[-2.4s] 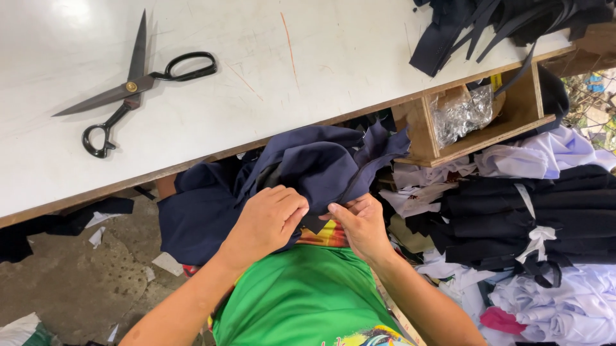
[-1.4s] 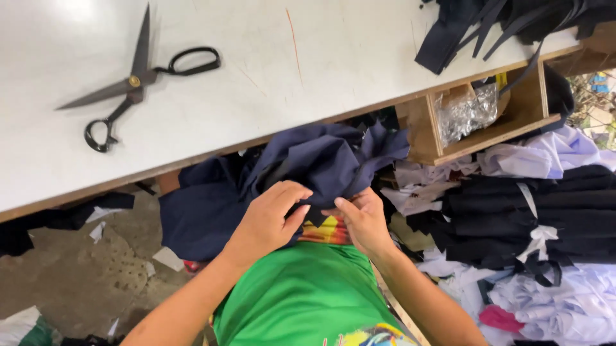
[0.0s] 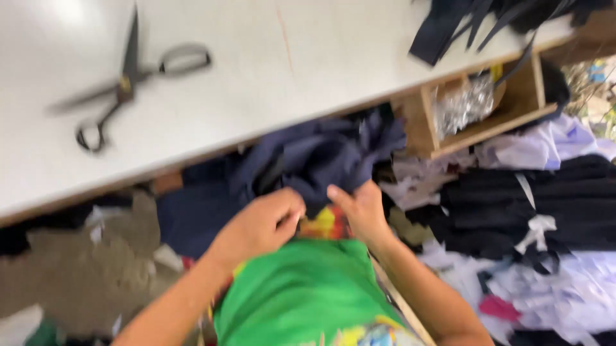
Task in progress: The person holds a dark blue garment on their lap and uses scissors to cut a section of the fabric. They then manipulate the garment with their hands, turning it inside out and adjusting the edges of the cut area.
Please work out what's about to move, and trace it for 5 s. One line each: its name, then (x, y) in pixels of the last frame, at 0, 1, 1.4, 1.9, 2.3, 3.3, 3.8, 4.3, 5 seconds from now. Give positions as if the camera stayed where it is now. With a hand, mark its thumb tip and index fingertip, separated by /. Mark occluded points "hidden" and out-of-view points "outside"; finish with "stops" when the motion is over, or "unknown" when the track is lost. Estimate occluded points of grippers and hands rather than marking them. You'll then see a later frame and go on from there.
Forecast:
dark blue garment: (294, 173) (280, 188) (281, 186) (286, 187) (289, 177) (294, 174) (291, 178) (273, 194) (275, 193)
left hand: (300, 228)/(302, 222) (288, 226)/(294, 222) (278, 212)/(291, 206) (298, 223)/(305, 220) (306, 202)/(302, 200) (302, 201)/(300, 200) (305, 213)/(305, 198) (279, 231)/(288, 228) (286, 241)/(294, 237)
right hand: (331, 200)/(335, 187) (305, 203)/(292, 187) (319, 215)/(331, 209) (327, 192)/(326, 181) (326, 200)/(327, 185) (344, 198)/(345, 186) (344, 190)/(343, 175) (299, 212)/(296, 200) (297, 232)/(299, 233)

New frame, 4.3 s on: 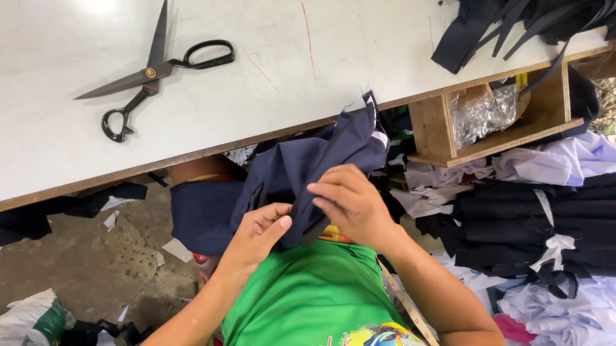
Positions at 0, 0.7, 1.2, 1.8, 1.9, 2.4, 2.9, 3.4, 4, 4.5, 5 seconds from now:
dark blue garment: (289, 178) (291, 177) (300, 174) (283, 263) (334, 243) (297, 242) (286, 265) (290, 248) (290, 240) (298, 236) (271, 247)
left hand: (291, 216)/(300, 214) (298, 227)/(306, 223) (294, 216)/(301, 216) (273, 189)/(317, 147) (274, 171)/(303, 145) (276, 273)/(267, 245) (221, 275)/(229, 281) (236, 263)/(233, 253) (239, 272)/(241, 255) (221, 238)/(225, 230) (182, 225)/(190, 238)
right hand: (314, 198)/(312, 186) (309, 218)/(311, 219) (307, 246)/(314, 227) (369, 252)/(374, 233) (472, 229)/(458, 198) (328, 239)/(326, 250) (312, 269)/(305, 270) (318, 246)/(312, 257) (318, 256)/(310, 260) (347, 229)/(341, 235) (328, 243)/(329, 246)

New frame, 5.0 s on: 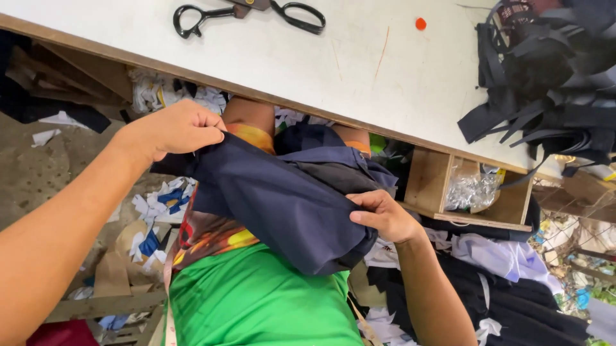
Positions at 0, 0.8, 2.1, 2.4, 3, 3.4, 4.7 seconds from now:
dark blue garment: (294, 197) (312, 177) (298, 176) (298, 174) (303, 187) (299, 192) (305, 181)
left hand: (215, 136)/(215, 153) (289, 207)/(292, 204) (313, 219)/(301, 225) (329, 241)/(325, 246) (265, 218)/(260, 220) (257, 204)/(249, 214) (300, 211)/(292, 218)
right hand: (350, 214)/(346, 221) (333, 224)/(339, 219) (339, 227)/(352, 246) (322, 230)/(341, 243) (333, 223)/(326, 224) (323, 225)/(323, 232) (326, 225)/(320, 229)

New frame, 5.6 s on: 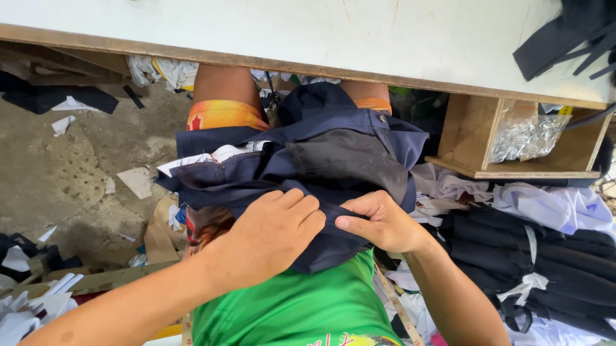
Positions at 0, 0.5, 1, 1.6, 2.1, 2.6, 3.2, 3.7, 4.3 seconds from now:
left hand: (312, 224)/(307, 232) (306, 235)/(305, 237) (292, 245)/(290, 241) (253, 218)/(256, 205) (306, 252)/(282, 236) (345, 213)/(338, 215) (330, 229)/(330, 230) (271, 194)/(264, 194) (261, 189)/(255, 186)
right hand: (336, 223)/(357, 235) (333, 226)/(324, 232) (337, 229)/(342, 237) (352, 229)/(351, 203) (376, 206)/(380, 225) (364, 206)/(374, 230) (360, 215)/(371, 234) (353, 218)/(344, 209) (338, 199)/(339, 210)

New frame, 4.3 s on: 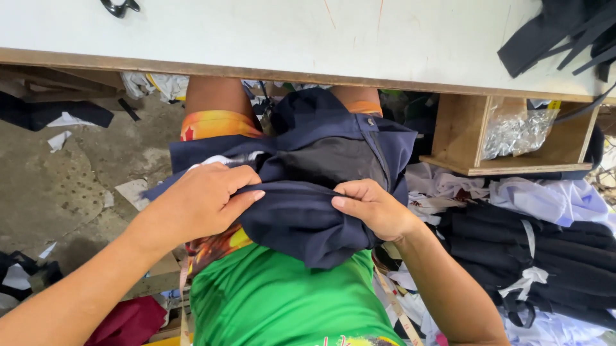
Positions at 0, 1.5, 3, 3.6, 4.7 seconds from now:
dark blue garment: (303, 178) (311, 171) (341, 171) (310, 166) (303, 154)
left hand: (257, 195)/(251, 192) (299, 209)/(287, 217) (257, 142)/(268, 137) (252, 222)/(274, 208) (342, 212)/(334, 220)
right hand: (334, 202)/(335, 212) (338, 217)/(368, 224) (433, 154)/(446, 162) (367, 204)/(354, 202) (370, 195)/(363, 209)

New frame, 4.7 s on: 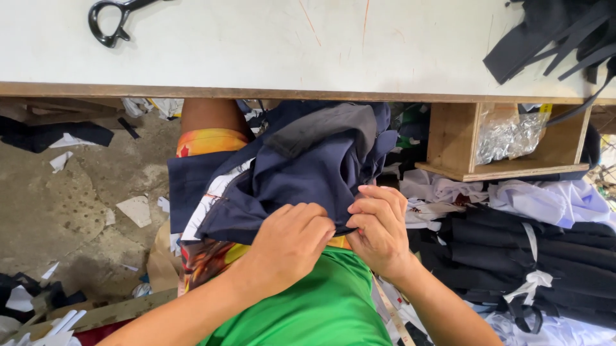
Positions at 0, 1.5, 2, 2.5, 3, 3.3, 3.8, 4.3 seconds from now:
dark blue garment: (289, 171) (291, 168) (289, 170) (291, 177) (285, 188) (284, 187) (284, 185) (284, 179)
left hand: (329, 228)/(321, 235) (308, 213)/(311, 213) (318, 219)/(318, 216) (257, 233)/(250, 235) (246, 217)/(231, 237) (247, 215)/(233, 234) (250, 210)/(236, 227) (299, 227)/(290, 237)
right hand: (357, 209)/(351, 223) (338, 215)/(354, 231) (339, 219)/(348, 229) (324, 229)/(321, 229) (309, 234)/(309, 234) (304, 227)/(301, 231) (309, 214)/(309, 230) (312, 214)/(342, 225)

